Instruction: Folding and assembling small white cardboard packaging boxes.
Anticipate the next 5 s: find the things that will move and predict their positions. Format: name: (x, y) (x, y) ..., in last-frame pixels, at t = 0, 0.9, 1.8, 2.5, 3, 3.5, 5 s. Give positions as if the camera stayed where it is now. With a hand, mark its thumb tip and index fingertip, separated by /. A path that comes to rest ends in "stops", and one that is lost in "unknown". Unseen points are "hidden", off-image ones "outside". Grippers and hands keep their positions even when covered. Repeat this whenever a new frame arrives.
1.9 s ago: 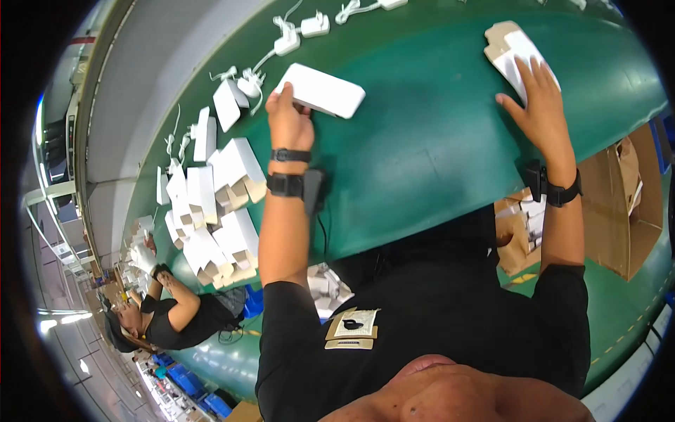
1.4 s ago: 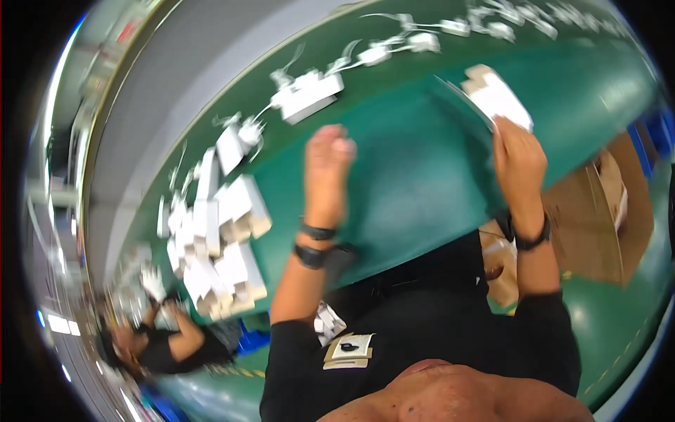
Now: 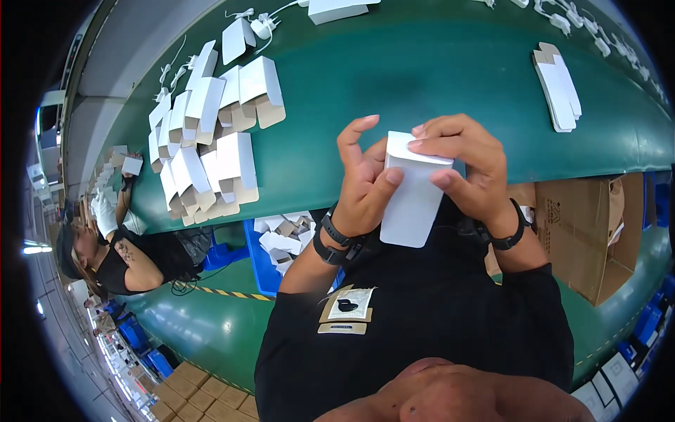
white cardboard box: (413, 185) (457, 159) outside (300, 18) stops
white cardboard box: hidden hidden (553, 87) (410, 146) (408, 160) (380, 176) outside
left hand: (400, 169)/(370, 116) (432, 159)/(427, 116) (369, 9)/(361, 13) (392, 165)/(407, 100) (401, 152)/(393, 105) (382, 171)/(348, 114) (406, 3)/(401, 5)
right hand: (430, 164)/(428, 146) (462, 143)/(452, 133) (554, 104)/(560, 87) (449, 145)/(452, 110) (436, 130)/(437, 97) (391, 140)/(385, 133) (547, 96)/(553, 92)

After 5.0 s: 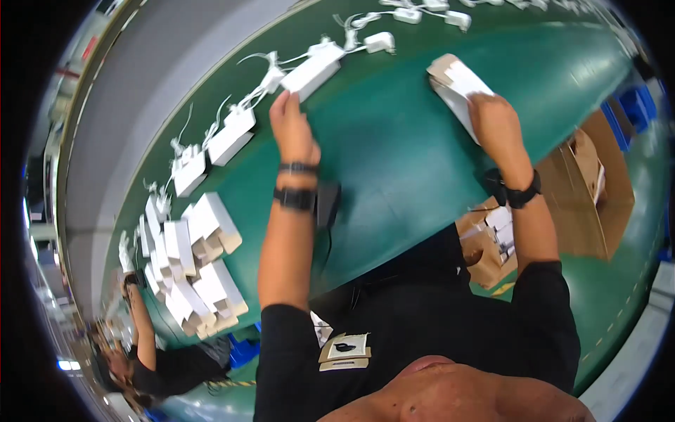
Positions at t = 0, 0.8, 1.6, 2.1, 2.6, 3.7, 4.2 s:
white cardboard box: (311, 73) (295, 96) stops
white cardboard box: (456, 97) (369, 267) (357, 258) (384, 256) (388, 248) (326, 69) (326, 69)
left hand: (299, 94)/(299, 93) (366, 273)/(352, 209) (341, 248)/(325, 207) (373, 255)/(336, 203) (382, 241)/(352, 197) (297, 98)/(281, 91) (342, 102)/(336, 85)
right hand: (469, 113)/(475, 103) (399, 250)/(386, 220) (364, 243)/(356, 225) (386, 251)/(375, 236) (397, 228)/(386, 219) (473, 111)/(483, 100) (490, 111)/(495, 108)

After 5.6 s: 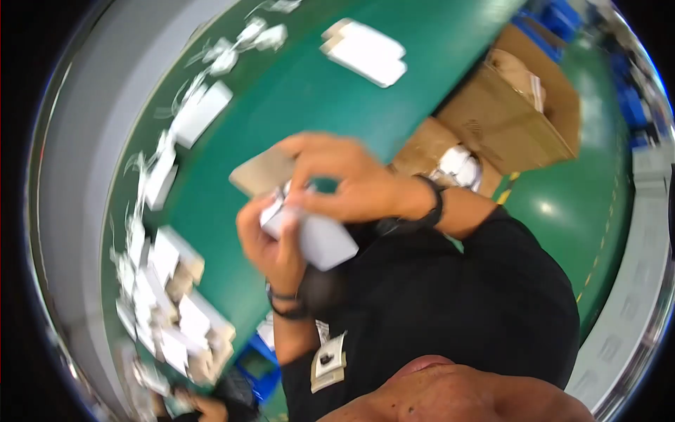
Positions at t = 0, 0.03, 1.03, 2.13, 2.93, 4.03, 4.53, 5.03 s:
white cardboard box: (301, 216) (304, 220) (311, 235) (296, 358) hidden hidden hidden hidden
white cardboard box: hidden hidden hidden (369, 53) (229, 310) (280, 289) (273, 303) (267, 283)
left hand: (290, 219)/(266, 203) (294, 214)/(262, 199) (316, 228)/(279, 214) (280, 370)/(279, 365) (251, 347)/(223, 281) (267, 286)/(232, 266) (289, 296)/(235, 268) (269, 274)/(248, 260)
right hand: (297, 216)/(295, 199) (299, 210)/(296, 194) (319, 220)/(302, 212) (369, 48)/(368, 36) (273, 320)/(252, 319) (271, 275)/(260, 263) (271, 277)/(262, 274) (271, 264)/(260, 257)

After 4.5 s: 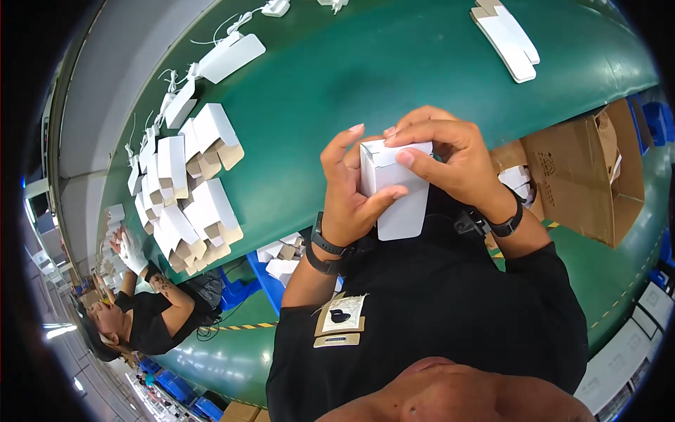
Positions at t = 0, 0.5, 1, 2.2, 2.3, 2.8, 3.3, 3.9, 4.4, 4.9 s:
white cardboard box: (395, 187) (401, 152) (259, 46) (279, 16) stops
white cardboard box: hidden hidden (479, 21) (424, 54) (414, 61) (449, 137) (458, 131) (471, 135) (472, 119) (335, 1)
left hand: (408, 190)/(357, 124) (394, 154)/(375, 126) (241, 55)/(238, 49) (434, 100)/(414, 55) (429, 107)/(411, 52) (445, 187)/(433, 94) (433, 136)/(404, 81) (450, 144)/(408, 81) (433, 103)/(426, 75) (307, 4)/(311, 6)
right hand: (405, 156)/(395, 148) (410, 143)/(396, 129) (484, 50)/(495, 37) (482, 108)/(478, 88) (454, 139)/(450, 119) (470, 122)/(463, 95) (471, 118)/(456, 93) (474, 110)/(466, 103) (479, 108)/(467, 92) (521, 48)/(529, 35)

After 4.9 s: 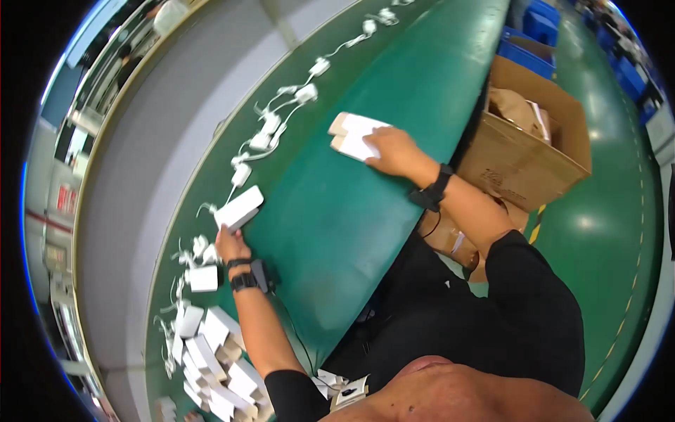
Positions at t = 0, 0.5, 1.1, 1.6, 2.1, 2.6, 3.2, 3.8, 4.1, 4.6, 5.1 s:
white cardboard box: (359, 137) (288, 242) (331, 265) (372, 274) (378, 273) (370, 258) (263, 170) stops
white cardboard box: hidden hidden hidden hidden hidden hidden (379, 122) (337, 215) (355, 249) stops
left hand: (223, 223)/(227, 222) (297, 271)/(288, 234) (323, 285)/(294, 253) (349, 279)/(305, 257) (364, 273)/(323, 247) (348, 238)/(336, 221) (260, 178)/(262, 178) (355, 219)/(325, 189) (376, 269)/(342, 219) (345, 250)/(324, 237) (360, 248)/(304, 236)
right hand: (371, 156)/(371, 136) (327, 275)/(322, 264) (338, 260)/(324, 233) (349, 255)/(339, 252) (359, 244)/(350, 243) (359, 222)/(350, 218) (380, 128)/(381, 113) (367, 218)/(353, 209) (365, 226)/(356, 210) (352, 225)/(338, 216) (349, 231)/(345, 228)

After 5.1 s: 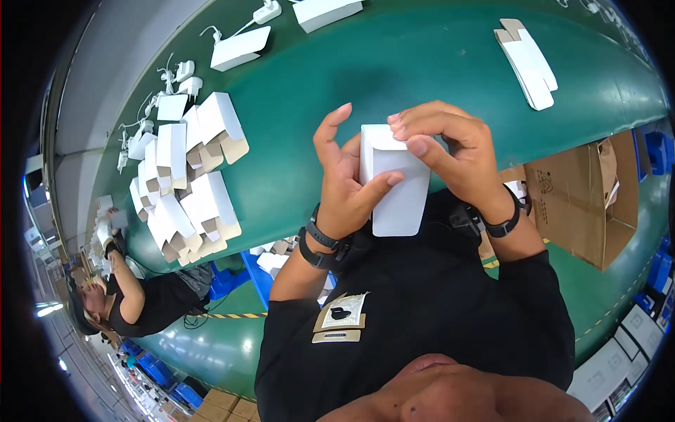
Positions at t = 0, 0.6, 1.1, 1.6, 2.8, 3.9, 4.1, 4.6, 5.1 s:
white cardboard box: (397, 177) (377, 213) (285, 266) hidden hidden hidden hidden hidden hidden
white cardboard box: hidden hidden hidden (466, 40) (286, 200) (300, 223) (294, 227) (315, 214) (330, 177)
left hand: (403, 173)/(344, 106) (380, 203)/(358, 158) (265, 262)/(256, 252) (256, 281)/(257, 278) (269, 254)/(294, 162) (286, 212)/(256, 161) (293, 223)/(248, 170) (310, 207)/(281, 151) (318, 152)/(318, 123)
right hand: (409, 146)/(405, 137) (392, 171)/(381, 162) (350, 147)/(324, 123) (482, 61)/(494, 42) (303, 222)/(309, 182) (305, 199)/(300, 181) (301, 197)/(292, 184) (329, 175)/(321, 168) (351, 156)/(342, 135)

